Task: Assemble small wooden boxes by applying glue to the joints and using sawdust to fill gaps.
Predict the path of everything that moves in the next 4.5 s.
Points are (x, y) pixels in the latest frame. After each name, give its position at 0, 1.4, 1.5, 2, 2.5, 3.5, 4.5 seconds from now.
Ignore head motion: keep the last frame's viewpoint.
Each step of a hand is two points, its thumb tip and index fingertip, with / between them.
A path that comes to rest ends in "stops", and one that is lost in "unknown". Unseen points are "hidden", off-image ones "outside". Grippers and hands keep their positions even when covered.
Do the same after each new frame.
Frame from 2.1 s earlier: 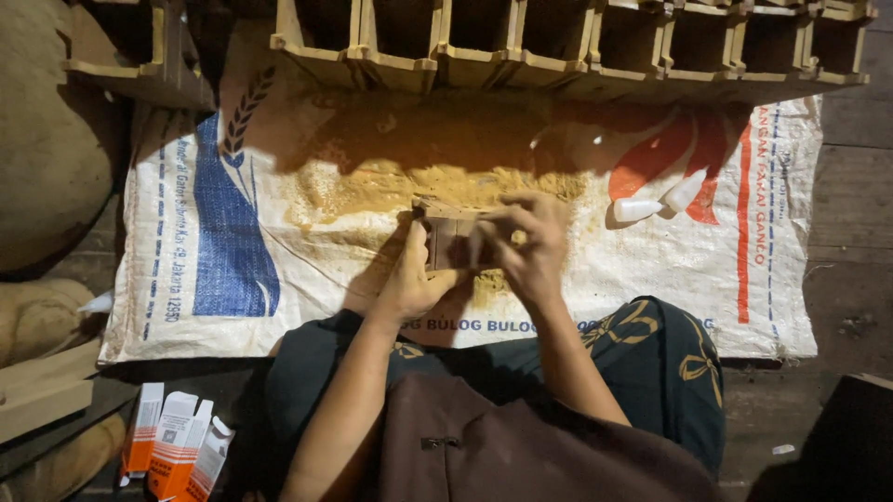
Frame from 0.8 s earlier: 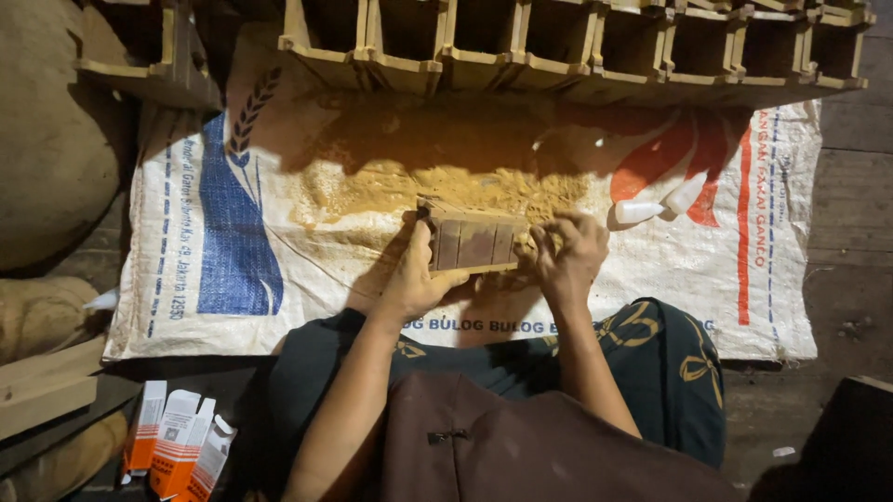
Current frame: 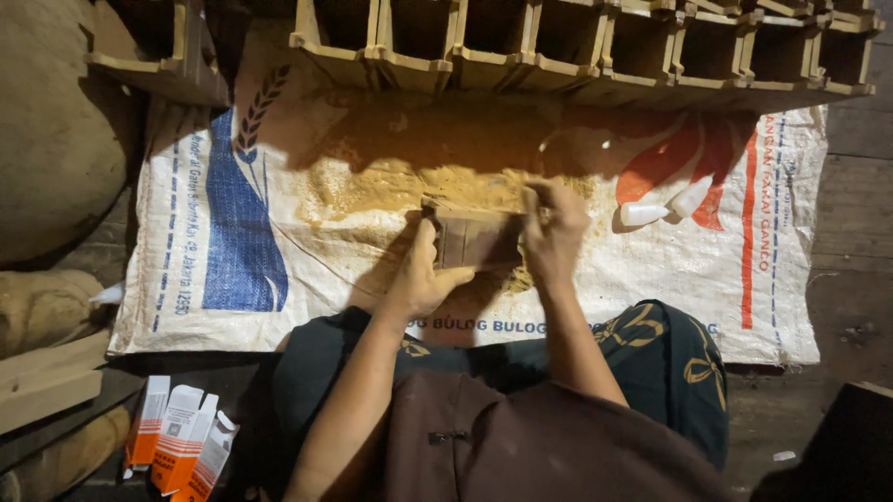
small wooden box: (476, 237) (471, 236) (472, 235) (473, 238) (453, 241) (473, 237) (465, 236)
left hand: (475, 283)/(452, 234) (463, 281)/(437, 234) (463, 280)/(438, 233) (461, 280)/(439, 231) (465, 273)/(453, 227) (462, 280)/(438, 233) (461, 282)/(432, 229)
right hand: (522, 192)/(523, 192) (504, 218)/(520, 181) (517, 210)/(527, 190) (534, 231)/(540, 235) (445, 214)/(456, 208) (536, 237)/(536, 242) (500, 207)/(499, 200)

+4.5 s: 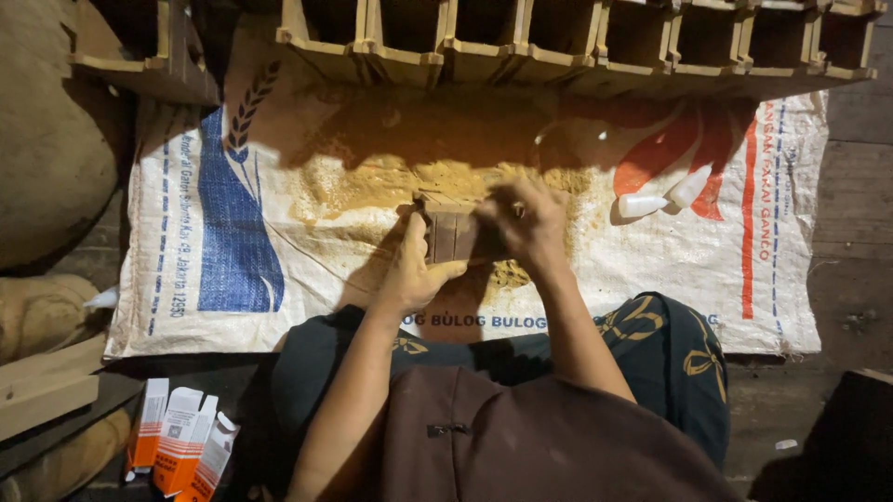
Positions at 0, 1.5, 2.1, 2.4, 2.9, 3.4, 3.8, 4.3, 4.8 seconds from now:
left hand: (459, 280)/(428, 227) (462, 276)/(447, 228) (457, 279)/(431, 229) (455, 279)/(431, 231) (455, 275)/(431, 228) (451, 273)/(429, 226) (449, 271)/(427, 232) (466, 266)/(450, 236) (462, 264)/(449, 234)
right hand: (496, 203)/(495, 196) (460, 199)/(465, 183) (521, 224)/(527, 229) (525, 216)/(530, 218) (506, 205)/(516, 189) (522, 254)/(522, 241) (535, 220)/(539, 229) (445, 254)/(448, 215) (446, 252)/(452, 210)

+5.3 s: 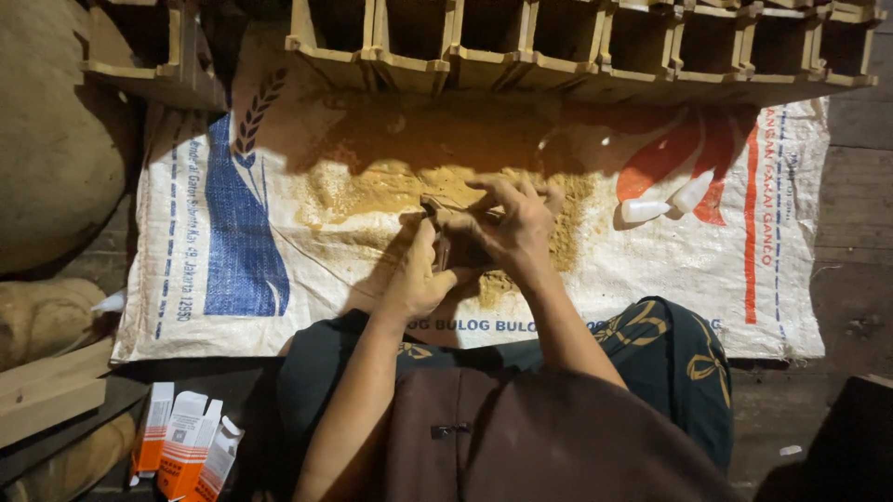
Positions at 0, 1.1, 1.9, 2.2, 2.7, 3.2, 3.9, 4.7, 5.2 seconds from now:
small white glue bottle: (645, 211) (645, 211) (645, 206) (647, 204) (507, 286) (495, 283) (493, 286) (486, 289) (500, 288)
left hand: (457, 277)/(458, 228) (467, 261)/(442, 224) (455, 270)/(436, 226) (456, 271)/(437, 225) (461, 273)/(438, 240) (459, 268)/(436, 228) (477, 265)/(448, 230) (467, 260)/(446, 222) (462, 263)/(431, 217)
right hand: (459, 219)/(470, 186) (660, 226)/(680, 236) (620, 207)/(643, 213) (629, 196)/(649, 207) (492, 296)/(508, 279) (488, 302)/(491, 281) (478, 293)/(492, 275) (478, 301)/(490, 284) (478, 295)/(492, 285)

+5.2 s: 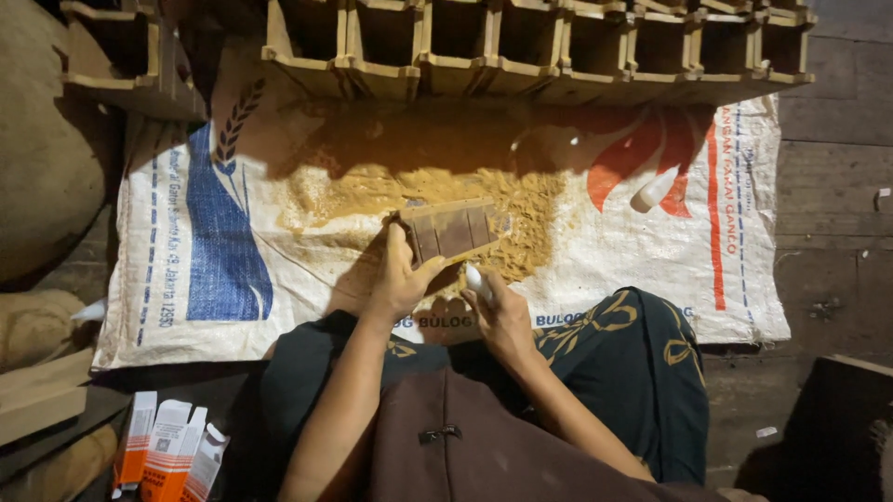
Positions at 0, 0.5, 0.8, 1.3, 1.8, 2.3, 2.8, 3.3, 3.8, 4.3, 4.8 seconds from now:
small white glue bottle: (477, 282) (468, 281) (481, 271) (449, 242) (432, 239) (430, 238) (429, 238) (429, 237) (429, 236) (440, 234) (454, 231)
left hand: (442, 262)/(411, 219) (442, 266)/(426, 229) (429, 255)/(408, 222) (410, 248)/(420, 237) (398, 236)/(409, 219) (402, 233)/(415, 213) (401, 228)/(415, 208) stops
right hand: (459, 293)/(472, 283) (459, 291)/(458, 275) (471, 284)/(480, 259) (451, 253)/(457, 233) (442, 251)/(443, 234) (441, 246)/(439, 233) (438, 247)/(435, 233) (439, 244)/(435, 233) (439, 242)/(435, 233) (451, 240)/(447, 230) (463, 241)/(461, 228)

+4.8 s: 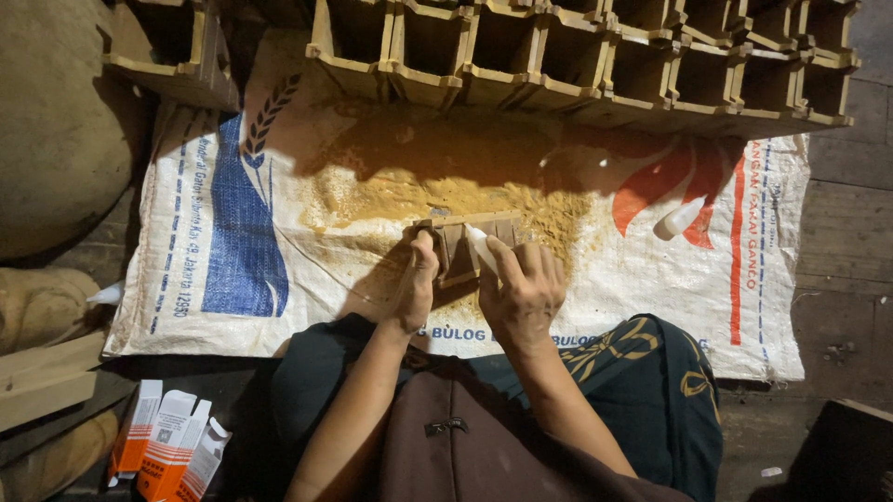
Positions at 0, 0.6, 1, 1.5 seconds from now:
small white glue bottle: (483, 247) (495, 246) (504, 246) (514, 246)
left hand: (434, 234)/(443, 214) (425, 245)/(432, 227) (424, 246)/(429, 230) (433, 243)/(431, 220)
right hand: (491, 258)/(491, 245) (500, 252)/(503, 244) (508, 252)/(511, 244) (516, 252)/(521, 243)

